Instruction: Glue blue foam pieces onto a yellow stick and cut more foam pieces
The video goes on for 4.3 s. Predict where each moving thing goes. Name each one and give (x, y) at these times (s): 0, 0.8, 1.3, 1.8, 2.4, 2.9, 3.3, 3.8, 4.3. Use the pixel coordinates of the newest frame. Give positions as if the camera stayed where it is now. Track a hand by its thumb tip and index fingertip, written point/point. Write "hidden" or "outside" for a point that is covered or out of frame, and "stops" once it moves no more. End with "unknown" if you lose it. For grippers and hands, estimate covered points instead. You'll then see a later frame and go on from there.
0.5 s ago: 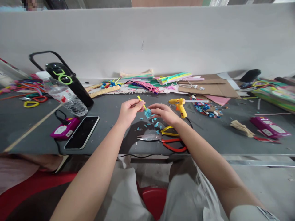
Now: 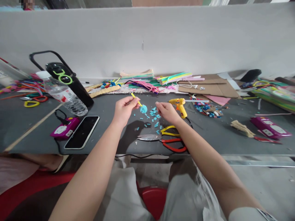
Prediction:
yellow stick with blue foam ball: (140, 104) (147, 107) (147, 108) (147, 108) (147, 108) (143, 106) (140, 106) (138, 105) (137, 106)
yellow hot glue gun: (179, 105) (179, 105) (179, 105) (179, 105) (179, 105) (179, 105) (179, 105) (179, 104) (169, 103)
left hand: (140, 99)/(140, 100) (147, 103)/(147, 103) (148, 103)/(148, 104) (148, 102)/(147, 104) (148, 103)/(148, 104) (144, 100)/(143, 103) (141, 99)/(140, 102) (138, 98)/(138, 100) (138, 98)/(138, 101)
right hand: (156, 102)/(159, 112) (151, 110)/(148, 107) (151, 111)/(148, 108) (150, 112)/(147, 111) (150, 112)/(148, 111) (156, 106)/(154, 109) (173, 111)/(177, 117) (181, 112)/(182, 109) (161, 106)/(163, 109)

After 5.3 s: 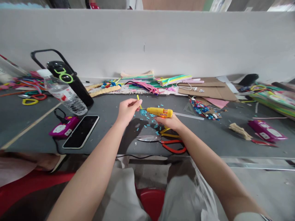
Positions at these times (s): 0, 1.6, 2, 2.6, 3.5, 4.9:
yellow stick with blue foam ball: (141, 107) (135, 103) (137, 104) (137, 105) (136, 106) (146, 114)
yellow hot glue gun: (162, 113) (175, 105) (178, 106) (182, 107) stops
left hand: (143, 100)/(141, 103) (135, 96)/(134, 99) (138, 97)/(137, 99) (138, 98)/(138, 101) (137, 99)/(136, 102) (150, 107)/(146, 112)
right hand: (154, 118)/(157, 121) (167, 107)/(168, 107) unknown

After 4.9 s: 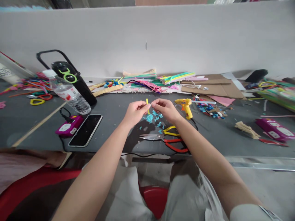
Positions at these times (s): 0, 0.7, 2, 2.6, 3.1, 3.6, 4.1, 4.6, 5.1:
yellow stick with blue foam ball: (148, 112) (146, 109) (144, 107) (146, 107) (147, 107) (147, 107) (147, 107) (144, 106) (141, 106)
left hand: (152, 105)/(149, 111) (149, 102)/(147, 106) (146, 100)/(145, 103) (147, 100)/(145, 102) (148, 101)/(147, 103) (148, 101)/(147, 103) (150, 101)/(148, 104) (145, 99)/(144, 102) (143, 98)/(141, 102)
right hand: (152, 104)/(153, 107) (151, 106)/(153, 109) (148, 109)/(152, 113) (150, 110)/(147, 108) (150, 111)/(148, 109) (150, 112)/(148, 110) (150, 112)/(148, 110) (155, 107)/(153, 109) (174, 113)/(174, 116)

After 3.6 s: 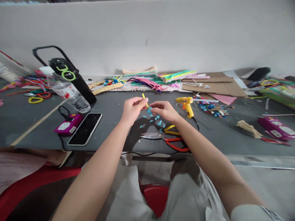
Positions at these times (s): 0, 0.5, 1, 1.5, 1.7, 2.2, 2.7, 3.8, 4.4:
yellow stick with blue foam ball: (147, 106) (148, 106) (144, 104) (141, 105) (141, 104) (140, 104) (138, 104) stops
yellow hot glue gun: (187, 103) (187, 103) (187, 103) (187, 103) (187, 103) (184, 102) (159, 107) (161, 107) (162, 107)
left hand: (149, 99)/(148, 101) (151, 99)/(149, 102) (146, 97)/(144, 100) (143, 96)/(142, 100) (143, 96)/(141, 100) (143, 96)/(141, 100) (141, 95)/(139, 100) stops
right hand: (151, 110)/(149, 108) (151, 110)/(149, 108) (156, 105)/(154, 108) (175, 111)/(176, 115) (191, 111)/(195, 119) (178, 107)/(182, 109) (156, 113)/(159, 114) (157, 114)/(157, 113) (158, 114)/(156, 113)

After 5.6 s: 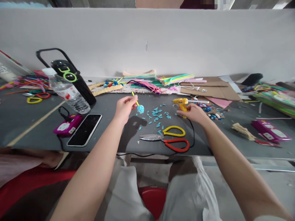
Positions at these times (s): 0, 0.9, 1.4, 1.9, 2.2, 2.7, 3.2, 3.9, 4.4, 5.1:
yellow stick with blue foam ball: (138, 104) (140, 105) (141, 106) (149, 113) (151, 114) (145, 111) (145, 111) (149, 114) stops
left hand: (139, 97)/(138, 100) (142, 98)/(140, 102) (143, 99)/(141, 103) (153, 106)/(149, 111) (155, 108)/(152, 112) (149, 104)/(146, 108) (149, 105)/(146, 108) (152, 107)/(150, 111) stops
right hand: (178, 112)/(187, 112) (156, 115)/(156, 115) (161, 108)/(160, 107) (156, 105)/(157, 105) (154, 106)/(156, 107) (156, 112)/(154, 112) (156, 108)/(155, 109) (155, 107)/(153, 104) (154, 109)/(152, 106) (152, 108)/(151, 108)

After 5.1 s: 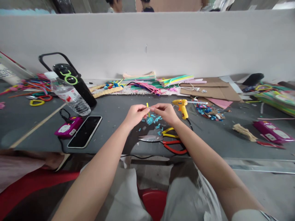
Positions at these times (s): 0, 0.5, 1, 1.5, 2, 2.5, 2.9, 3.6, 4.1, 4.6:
yellow stick with blue foam ball: (149, 115) (150, 116) (144, 111) (145, 109) (145, 108) (145, 108) stops
left hand: (152, 109)/(150, 112) (153, 109)/(150, 115) (147, 104)/(145, 107) (147, 102)/(145, 106) stops

